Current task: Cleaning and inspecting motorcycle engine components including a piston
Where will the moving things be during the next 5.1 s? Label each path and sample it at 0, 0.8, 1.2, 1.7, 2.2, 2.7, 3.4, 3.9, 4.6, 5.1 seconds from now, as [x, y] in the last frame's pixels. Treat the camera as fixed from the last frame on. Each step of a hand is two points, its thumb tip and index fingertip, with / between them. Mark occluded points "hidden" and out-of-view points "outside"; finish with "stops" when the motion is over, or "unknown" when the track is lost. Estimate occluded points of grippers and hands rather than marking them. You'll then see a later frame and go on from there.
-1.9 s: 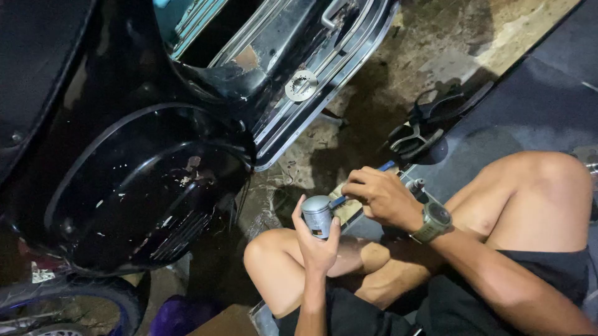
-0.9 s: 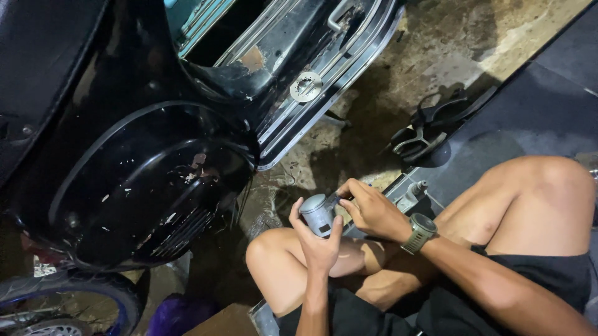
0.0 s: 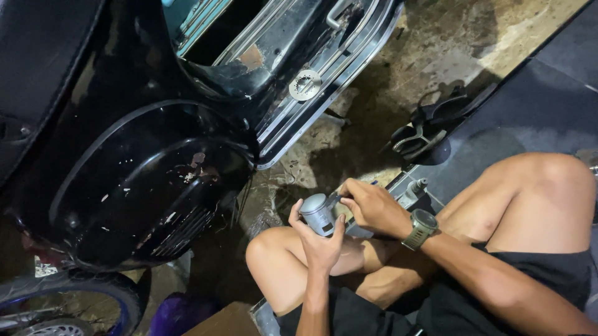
small blue brush: [342, 199] [341, 199] [342, 198] [343, 200] [349, 191] [344, 199] [354, 192] [360, 184] [360, 197] [361, 199]
left hand: [345, 218]/[298, 200] [347, 217]/[302, 200] [346, 217]/[301, 199] [346, 219]/[302, 200] [341, 218]/[298, 199] [339, 218]/[301, 201] [337, 219]/[303, 201] [336, 216]/[306, 195] [340, 222]/[309, 197] [333, 227]/[311, 201]
right hand: [341, 202]/[343, 197] [341, 206]/[343, 201] [344, 202]/[347, 199] [341, 208]/[347, 204] [347, 190]/[345, 188] [341, 206]/[340, 204] [345, 201]/[341, 198] [359, 198]/[354, 196] [350, 205]/[351, 205] [347, 209]/[350, 205]

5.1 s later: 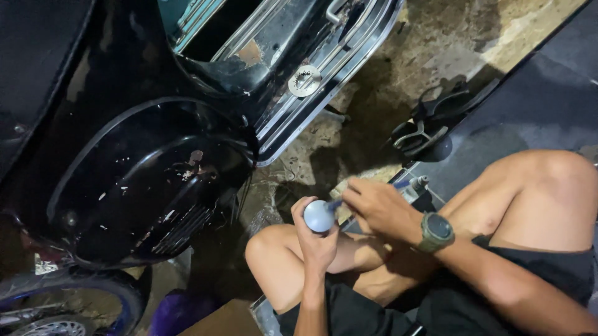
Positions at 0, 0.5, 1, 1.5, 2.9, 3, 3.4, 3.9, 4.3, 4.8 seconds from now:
small blue brush: [361, 196] [356, 214] [355, 202] [352, 201] [346, 225] [350, 229] [350, 198] [360, 200] [356, 206] [349, 198]
right hand: [347, 206]/[350, 203] [336, 235]/[339, 228] [342, 211]/[337, 203] [335, 205]/[333, 190] [340, 219]/[345, 218] [340, 221]/[346, 219] [346, 202]/[338, 194] [340, 210]/[330, 201] [338, 220]/[330, 207] [349, 203]/[337, 194]

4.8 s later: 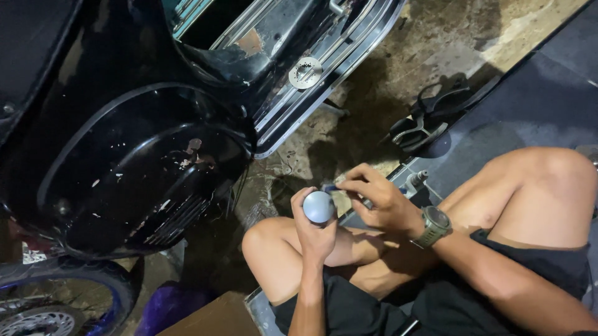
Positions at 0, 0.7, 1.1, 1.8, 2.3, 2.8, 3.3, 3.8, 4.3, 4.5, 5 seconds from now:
small blue brush: [349, 190] [352, 215] [354, 205] [354, 209] [358, 192] [349, 198] [337, 221] [341, 197] [338, 222] [350, 197] [370, 185]
right hand: [350, 196]/[338, 186] [335, 225]/[325, 215] [343, 209]/[331, 197] [334, 226]/[322, 213] [345, 202]/[336, 185] [337, 214]/[327, 199] [334, 233]/[319, 221] [341, 214]/[329, 198] [334, 231]/[333, 224] [345, 201]/[344, 195] [348, 194]/[346, 186]

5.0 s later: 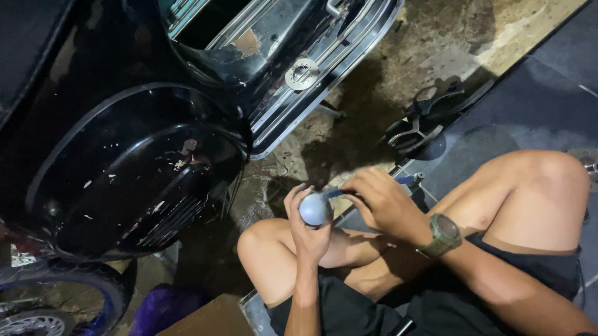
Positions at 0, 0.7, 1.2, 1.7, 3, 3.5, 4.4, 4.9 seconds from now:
small blue brush: [366, 187] [351, 196] [351, 191] [340, 226] [349, 210] [353, 192] [341, 217] [350, 189]
right hand: [344, 196]/[342, 188] [342, 201]/[340, 198] [347, 196]/[350, 194] [332, 228]/[332, 222] [339, 216]/[340, 213] [348, 195]/[351, 192] [336, 221]/[336, 218] [343, 192]/[345, 188]

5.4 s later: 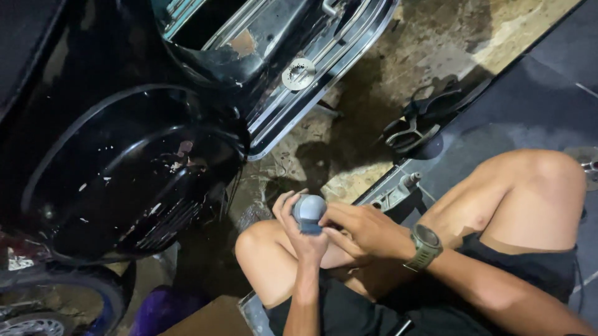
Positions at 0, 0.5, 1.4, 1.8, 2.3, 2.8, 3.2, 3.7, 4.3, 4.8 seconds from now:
small blue brush: [333, 228] [337, 205] [332, 223] [333, 212] [333, 218] [333, 217] [337, 208] [352, 199] [350, 199] [354, 189]
left hand: [334, 214]/[300, 196] [326, 216]/[297, 196] [328, 220]/[298, 196] [330, 209]/[297, 195] [336, 214]/[302, 196] [329, 212]/[300, 196] [325, 216]/[298, 196] [326, 220]/[300, 197] [329, 223]/[301, 198] [341, 213]/[309, 205]
right hand: [323, 231]/[322, 226] [331, 209]/[333, 205] [323, 226]/[328, 221] [325, 215]/[329, 211] [325, 221]/[335, 219] [325, 221]/[330, 218] [330, 211]/[335, 209] [333, 209]/[335, 206] [332, 214]/[330, 208] [340, 213]/[333, 202]

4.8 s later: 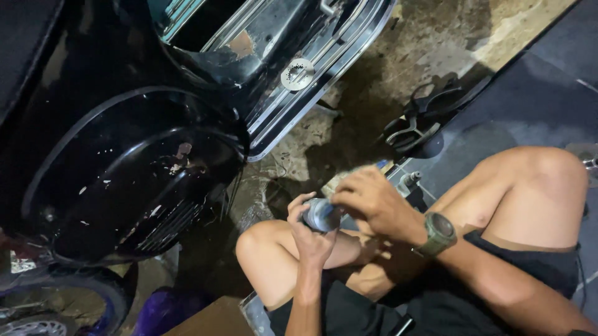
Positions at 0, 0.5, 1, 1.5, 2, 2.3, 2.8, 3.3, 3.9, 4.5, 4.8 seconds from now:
silver metal piston: [320, 215] [322, 215] [321, 214] [317, 214] [320, 214] [320, 213] [318, 213] [312, 212] [308, 213] stops
small blue brush: [353, 189] [354, 179] [352, 179] [341, 195] [349, 189] [351, 186] [350, 182] [341, 201] [341, 200] [344, 197] [346, 191]
left hand: [341, 213]/[309, 206] [337, 213]/[312, 196] [335, 213]/[311, 197] [335, 212]/[311, 197] [334, 218]/[311, 196] [335, 214]/[311, 196] [333, 211]/[308, 196] [329, 211]/[305, 196] [326, 208]/[300, 197] stops
right hand: [340, 213]/[333, 202] [351, 202]/[335, 191] [334, 199]/[328, 195] [335, 217]/[321, 212] [330, 222]/[326, 203] [336, 203]/[326, 199] [337, 208]/[327, 197] [331, 225]/[319, 218] [339, 250]/[318, 216] [328, 222]/[321, 217] [331, 234]/[324, 211]

